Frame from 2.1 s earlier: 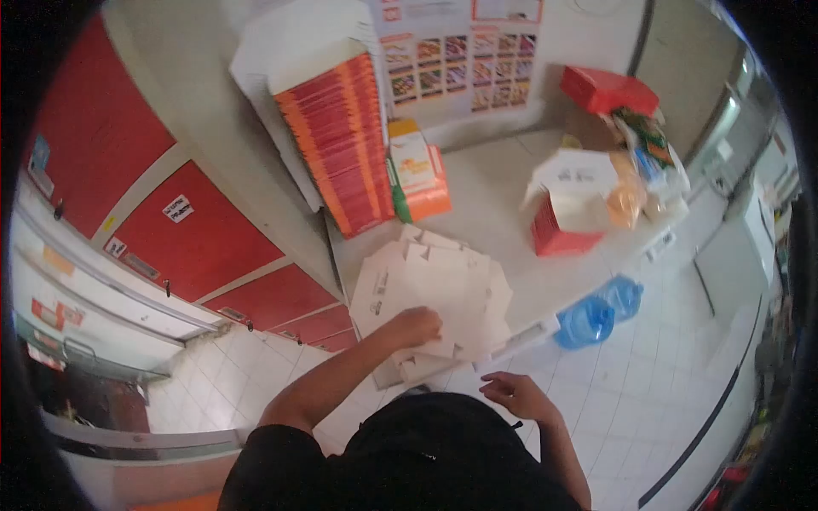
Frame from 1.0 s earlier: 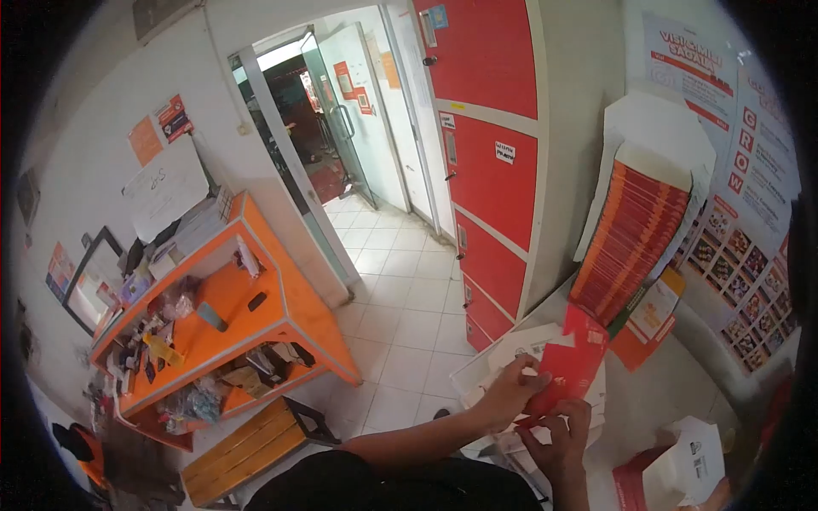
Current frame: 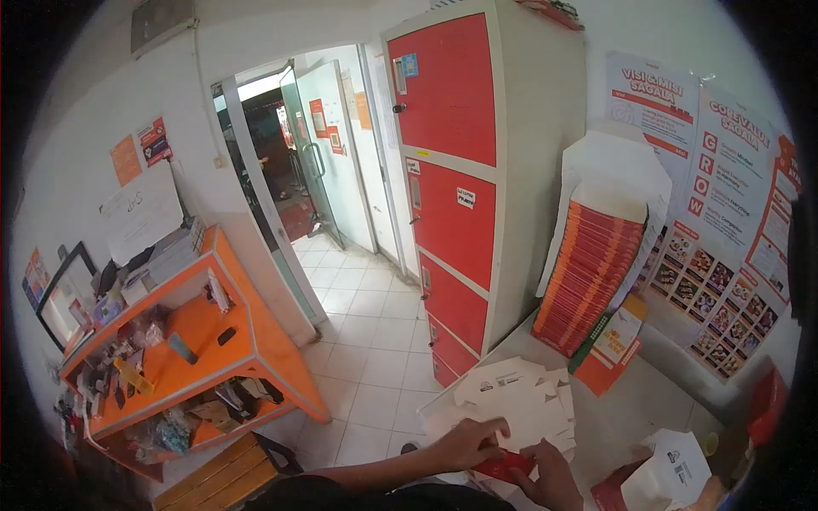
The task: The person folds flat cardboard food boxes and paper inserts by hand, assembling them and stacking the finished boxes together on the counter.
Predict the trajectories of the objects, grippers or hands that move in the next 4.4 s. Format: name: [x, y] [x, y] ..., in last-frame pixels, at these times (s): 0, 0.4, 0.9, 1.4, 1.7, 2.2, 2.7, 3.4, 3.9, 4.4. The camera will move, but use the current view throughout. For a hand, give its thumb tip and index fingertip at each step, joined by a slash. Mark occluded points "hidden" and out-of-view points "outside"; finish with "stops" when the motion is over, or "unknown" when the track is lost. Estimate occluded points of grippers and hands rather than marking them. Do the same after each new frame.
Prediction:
red and white cardboard food box: [509, 428] [515, 432] [528, 417] [514, 418] [491, 411] [506, 407] [523, 432] [588, 457] [670, 490] [667, 479]
left hand: [501, 453]/[497, 445] [518, 447]/[517, 440] [534, 448]/[543, 438] [499, 396]/[515, 400] [511, 422]/[519, 418] [515, 433]/[515, 426] [487, 452]/[498, 436] [564, 499]/[585, 466] [653, 506]/[677, 477] [633, 472]/[650, 457]
right hand: [527, 459]/[532, 447] [533, 457]/[539, 438] [592, 431]/[595, 412] [532, 460]/[537, 434] [531, 444]/[539, 418] [506, 447]/[531, 419] [550, 448]/[561, 443] [572, 494]/[573, 494] [674, 503]/[689, 504] [664, 507]/[676, 505]

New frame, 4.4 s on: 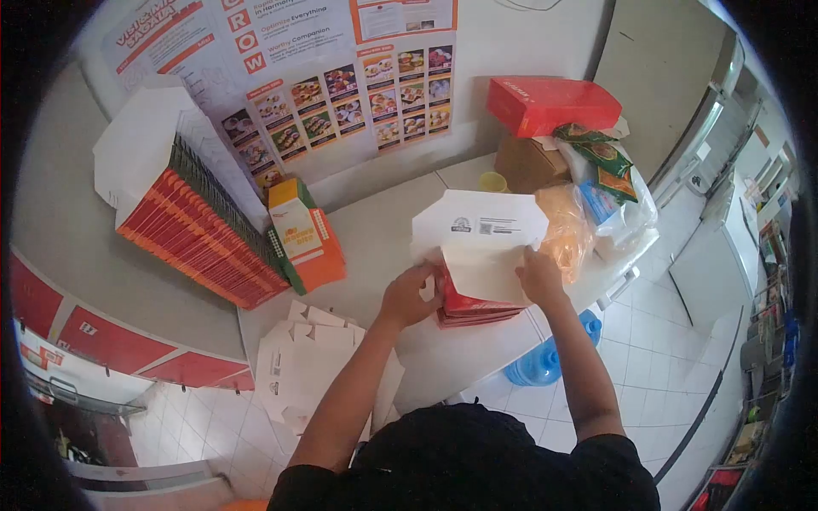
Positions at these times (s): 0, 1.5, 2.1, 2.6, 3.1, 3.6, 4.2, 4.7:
red and white cardboard food box: [483, 262] [434, 281] stops
red and white cardboard food box: [326, 373] [336, 383] [314, 426] [295, 444] [298, 429] [327, 437] [338, 441] [300, 397]
left hand: [441, 297]/[437, 273] [312, 388]/[308, 388] [294, 435]/[293, 419] [324, 431]/[329, 413] [314, 426]/[316, 414] [352, 443]/[325, 424] [317, 435]/[279, 424] [287, 414]/[284, 396]
right hand: [518, 271]/[528, 255] [436, 326]/[444, 311] [361, 456]/[327, 437] [347, 433]/[324, 417] [348, 430]/[327, 393] [370, 435]/[354, 423] [375, 440]/[347, 404] [348, 425]/[342, 420]

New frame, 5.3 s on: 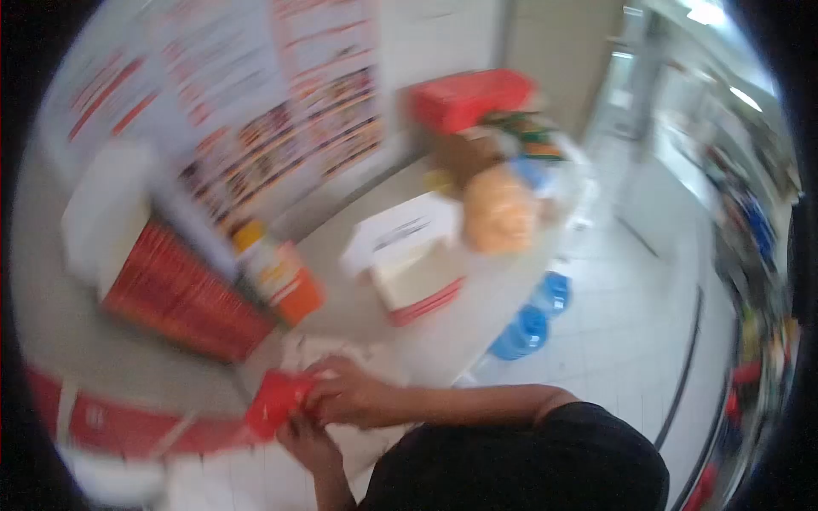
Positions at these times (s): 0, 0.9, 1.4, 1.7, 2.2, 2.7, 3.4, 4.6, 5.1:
red and white cardboard food box: [284, 402] [354, 427] [398, 391] [425, 222] [410, 256] [415, 266] [417, 273] stops
red and white cardboard food box: hidden hidden hidden hidden hidden [326, 385] [318, 375] [391, 407] [396, 421]
left hand: [292, 411]/[293, 400] [335, 445]/[314, 410] [424, 442]/[377, 387] [387, 293]/[368, 273] [386, 297]/[380, 272] [398, 325]/[375, 302] [368, 397]/[359, 388] [406, 433]/[403, 423] [410, 442]/[378, 441]
right hand: [325, 419]/[324, 414] [352, 443]/[357, 435] [402, 365]/[407, 336] [444, 240]/[456, 221] [450, 244]/[446, 233] [446, 249]/[450, 241] [375, 382]/[359, 349] [425, 395]/[385, 378] [423, 428]/[397, 420]

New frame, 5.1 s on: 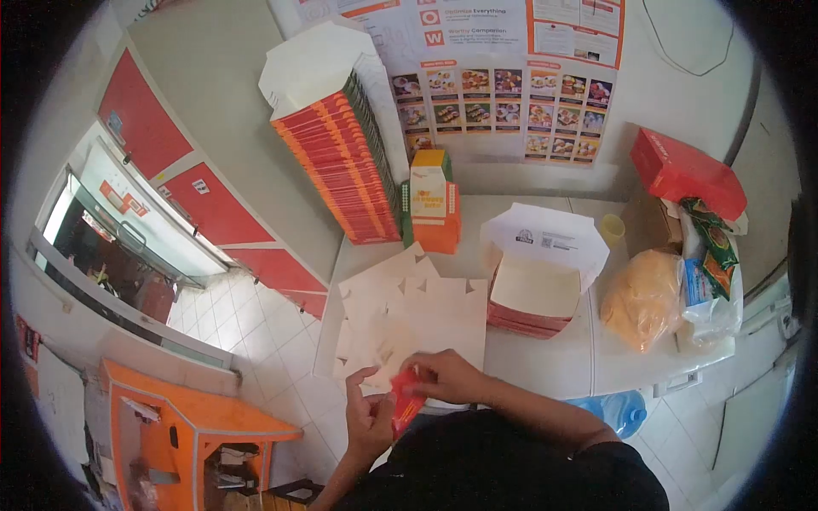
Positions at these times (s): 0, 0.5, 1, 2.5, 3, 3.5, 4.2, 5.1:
red and white cardboard food box: [399, 370] [399, 368] [339, 380] [399, 362] [541, 294] [566, 252] [529, 274] [537, 281]
red and white cardboard food box: hidden hidden hidden hidden hidden hidden [445, 334] [395, 291]
left hand: [389, 395]/[371, 370] [381, 381]/[338, 345] [359, 369]/[354, 352] [418, 379]/[420, 364] [467, 328]/[459, 303] [496, 286]/[504, 263] [489, 296]/[504, 271] [371, 305]/[381, 294]
right hand: [410, 396]/[401, 372] [422, 398]/[416, 353] [397, 393]/[401, 366] [440, 385]/[430, 359] [566, 282]/[582, 265] [573, 282]/[591, 263] [583, 287]/[589, 274] [407, 371]/[413, 363]

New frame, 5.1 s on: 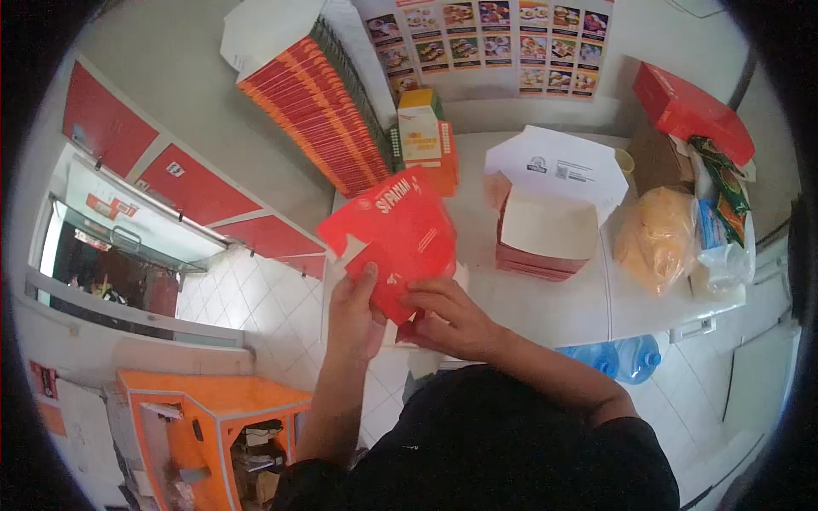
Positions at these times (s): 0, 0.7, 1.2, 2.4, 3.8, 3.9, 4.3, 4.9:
red and white cardboard food box: [394, 243] [388, 278] [422, 317] [396, 314] [450, 262] [479, 248] [600, 246] [566, 195]
left hand: [367, 263]/[378, 248] [406, 296]/[418, 288] [429, 327]/[413, 298] [394, 311]/[405, 294] [469, 327]/[456, 281] [483, 314]/[464, 266] [557, 277]/[567, 248] [502, 212]/[506, 194]
right hand: [416, 332]/[422, 323] [425, 318]/[425, 304] [453, 319]/[465, 299] [427, 340]/[415, 289] [471, 328]/[478, 306] [492, 312]/[505, 299] [612, 234]/[627, 220] [596, 219]/[608, 197]

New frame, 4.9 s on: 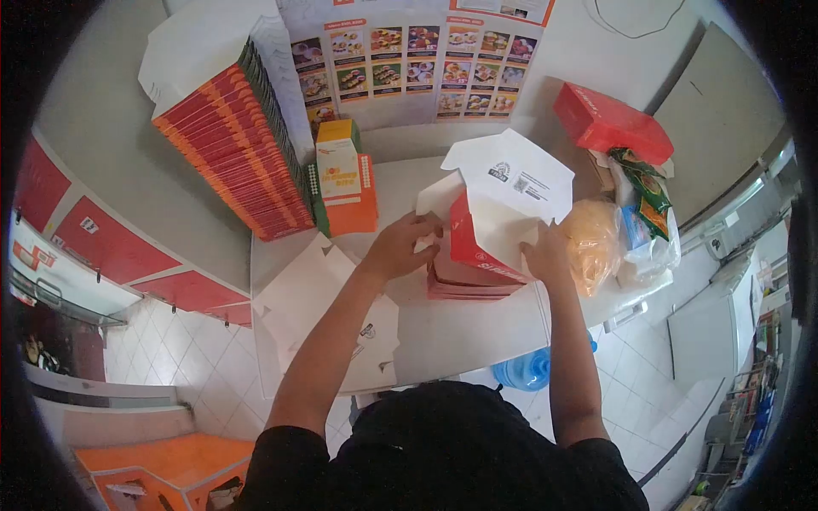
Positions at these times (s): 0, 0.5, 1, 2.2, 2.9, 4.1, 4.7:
red and white cardboard food box: [496, 224] [481, 235] [480, 243] [490, 257] stops
red and white cardboard food box: [313, 307] [313, 307] [313, 307] [342, 337] [312, 339] [331, 354] [338, 376]
left hand: [437, 250]/[440, 231] [439, 268]/[448, 234] [403, 354]/[366, 308] [319, 393]/[315, 354] [365, 362]/[368, 347] [383, 393]/[380, 387] [326, 382]/[330, 370]
right hand: [527, 243]/[538, 221] [528, 236]/[529, 227] [517, 237]/[533, 231] [391, 414]/[366, 400] [386, 377]/[379, 362] [384, 333]/[375, 304] [386, 402]/[356, 375]

